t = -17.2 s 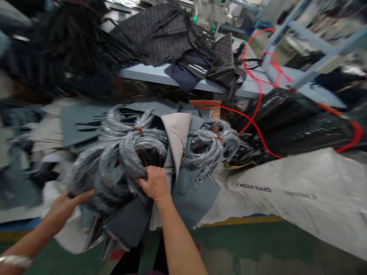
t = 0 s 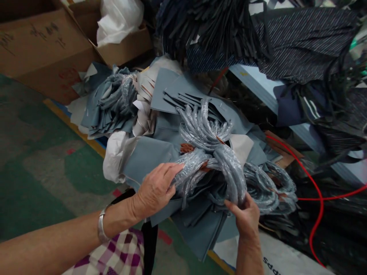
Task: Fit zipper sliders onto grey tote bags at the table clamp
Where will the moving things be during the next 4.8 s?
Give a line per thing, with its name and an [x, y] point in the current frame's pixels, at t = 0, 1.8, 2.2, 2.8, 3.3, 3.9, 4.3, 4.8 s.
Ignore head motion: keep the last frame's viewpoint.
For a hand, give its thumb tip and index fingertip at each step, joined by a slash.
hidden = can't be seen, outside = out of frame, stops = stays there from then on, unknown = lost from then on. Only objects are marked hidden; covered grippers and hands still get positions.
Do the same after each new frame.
bundle of grey tote bags with plastic-wrapped handles: [198, 183] [187, 182] [186, 167] [190, 164] [193, 166] [197, 168] [199, 164] [193, 168]
left hand: [169, 181]/[184, 167] [173, 175]/[176, 155] [187, 145]/[185, 133] [189, 145]/[184, 141] [188, 148]/[182, 145] [185, 145]/[183, 135] [153, 222]/[144, 203] [155, 229]/[158, 233]
right hand: [225, 198]/[232, 194] [190, 188]/[199, 180] unknown

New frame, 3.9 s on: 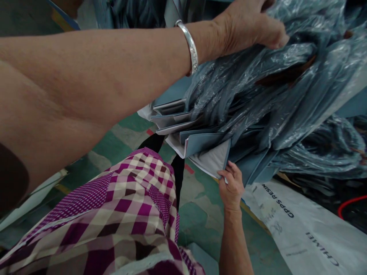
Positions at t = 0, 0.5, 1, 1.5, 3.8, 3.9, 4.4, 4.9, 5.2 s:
bundle of grey tote bags with plastic-wrapped handles: [261, 99] [258, 98] [242, 106] [232, 102] [213, 93] [213, 93] [230, 121] [238, 124] [239, 123]
brown tie strip: [268, 52] [268, 52] [268, 52] [268, 52] [268, 52] [268, 52] [268, 52] [261, 77] [261, 78]
left hand: [279, 30]/[265, 20] [189, 154]/[180, 137] [190, 160]/[193, 163] [197, 165]/[198, 164] unknown
right hand: [223, 174]/[217, 173] [219, 176]/[213, 173] [226, 179]/[223, 179] [165, 122]/[159, 99] [209, 87]/[201, 75] [296, 55]/[296, 46] [318, 89]/[324, 88] [300, 113]/[297, 117] [297, 114]/[294, 120]

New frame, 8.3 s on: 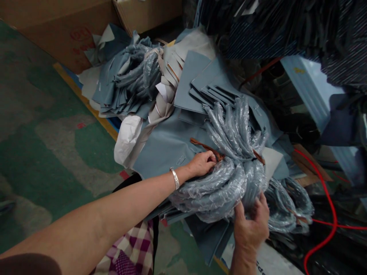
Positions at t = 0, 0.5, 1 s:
bundle of grey tote bags with plastic-wrapped handles: [209, 191] [213, 205] [215, 204]
brown tie strip: [208, 148] [214, 154] [215, 156]
left hand: [214, 166]/[214, 165] [216, 178]/[217, 177] [220, 161]/[218, 165]
right hand: [239, 200]/[250, 198] [216, 190]/[222, 198] [220, 197]/[223, 206]

